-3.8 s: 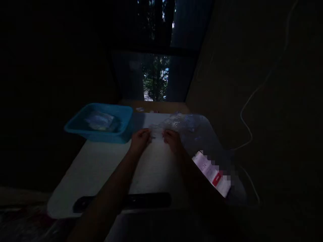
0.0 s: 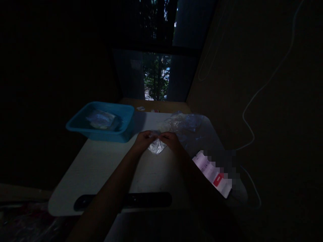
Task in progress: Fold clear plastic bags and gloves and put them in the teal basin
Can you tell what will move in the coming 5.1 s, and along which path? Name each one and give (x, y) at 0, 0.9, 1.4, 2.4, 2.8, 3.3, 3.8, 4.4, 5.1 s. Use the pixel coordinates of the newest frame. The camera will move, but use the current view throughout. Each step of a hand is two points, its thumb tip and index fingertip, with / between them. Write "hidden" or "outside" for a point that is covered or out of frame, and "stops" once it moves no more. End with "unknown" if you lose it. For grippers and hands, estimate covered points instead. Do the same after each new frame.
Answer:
small clear plastic bag: (157, 144) (155, 144) (153, 140) (154, 141) (153, 139) (154, 140) (154, 141) (156, 138) (155, 136)
left hand: (158, 137)/(156, 138) (156, 137)/(156, 137) (152, 132)/(151, 133) (154, 133)/(153, 135) (150, 129)/(147, 131) (153, 130)/(153, 130) (157, 135)/(155, 131) (156, 133)/(155, 134) (154, 132)/(153, 133)

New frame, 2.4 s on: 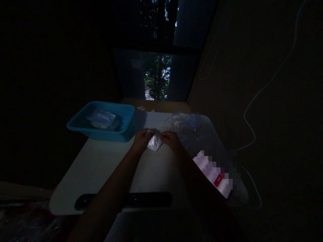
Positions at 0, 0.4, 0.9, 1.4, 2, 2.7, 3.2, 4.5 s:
small clear plastic bag: (155, 141) (153, 139) (155, 140) (155, 141) (157, 138) (155, 136) (155, 135) (155, 128)
left hand: (155, 133)/(153, 135) (150, 129)/(147, 131) (153, 130)/(154, 130) (157, 134)/(155, 131) (156, 133)/(155, 134) (155, 132)/(154, 133) (154, 131)/(153, 132) (159, 137)/(157, 139)

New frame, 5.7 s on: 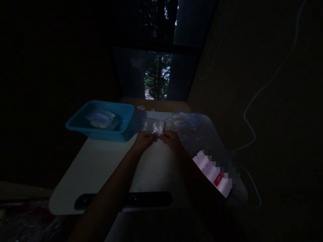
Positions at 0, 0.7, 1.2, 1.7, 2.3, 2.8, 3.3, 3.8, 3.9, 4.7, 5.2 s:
small clear plastic bag: (155, 127) (155, 128) (157, 129) (158, 130) (157, 130) (158, 131) (158, 132) (158, 135) (158, 135) (157, 138) (157, 141)

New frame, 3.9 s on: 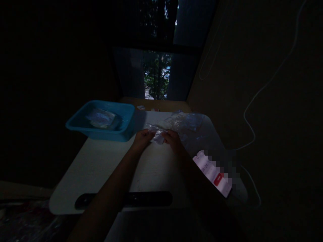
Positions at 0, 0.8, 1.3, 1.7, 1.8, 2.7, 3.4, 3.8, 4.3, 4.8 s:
small clear plastic bag: (158, 134) (157, 138) (157, 140) (158, 142) (158, 142) (157, 144) (156, 143) (157, 140) (157, 134) (158, 133)

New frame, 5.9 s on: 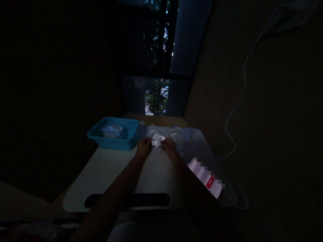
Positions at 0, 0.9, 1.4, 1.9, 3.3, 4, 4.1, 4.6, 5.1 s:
small clear plastic bag: (156, 138) (138, 132) (108, 118) (110, 133) (114, 131) stops
left hand: (153, 140)/(152, 141) (130, 127)/(128, 128) (97, 129)/(95, 127) (99, 132)/(98, 128) (105, 125)/(101, 123) (155, 154)/(159, 148) (154, 152)/(157, 147) (154, 145)/(155, 144) (157, 150)/(158, 151)
right hand: (161, 141)/(162, 145) (147, 128)/(149, 131) (119, 121)/(121, 123) (123, 134)/(123, 130) (128, 125)/(127, 126) (166, 150)/(163, 144) (167, 152)/(166, 145) (162, 154)/(157, 150) (164, 150)/(159, 141)

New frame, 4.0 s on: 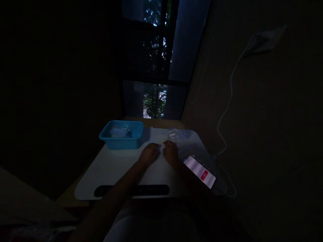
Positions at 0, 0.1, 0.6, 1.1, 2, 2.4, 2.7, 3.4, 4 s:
large clear plastic bag: (175, 141) (175, 141) (175, 141) (171, 139) (167, 147) (162, 151) (157, 155) (159, 150) (156, 149)
left hand: (155, 151)/(159, 146) (154, 150)/(157, 146) (154, 144)/(155, 143) (157, 149)/(158, 150) (154, 142)/(156, 144) (152, 140)/(154, 144) (156, 148)/(156, 146) (154, 144)/(156, 142) (151, 137)/(151, 142)
right hand: (165, 148)/(162, 143) (167, 150)/(166, 144) (162, 152)/(157, 148) (163, 149)/(158, 141) (159, 133)/(156, 136) (173, 125)/(171, 126) (171, 134)/(168, 134) unknown

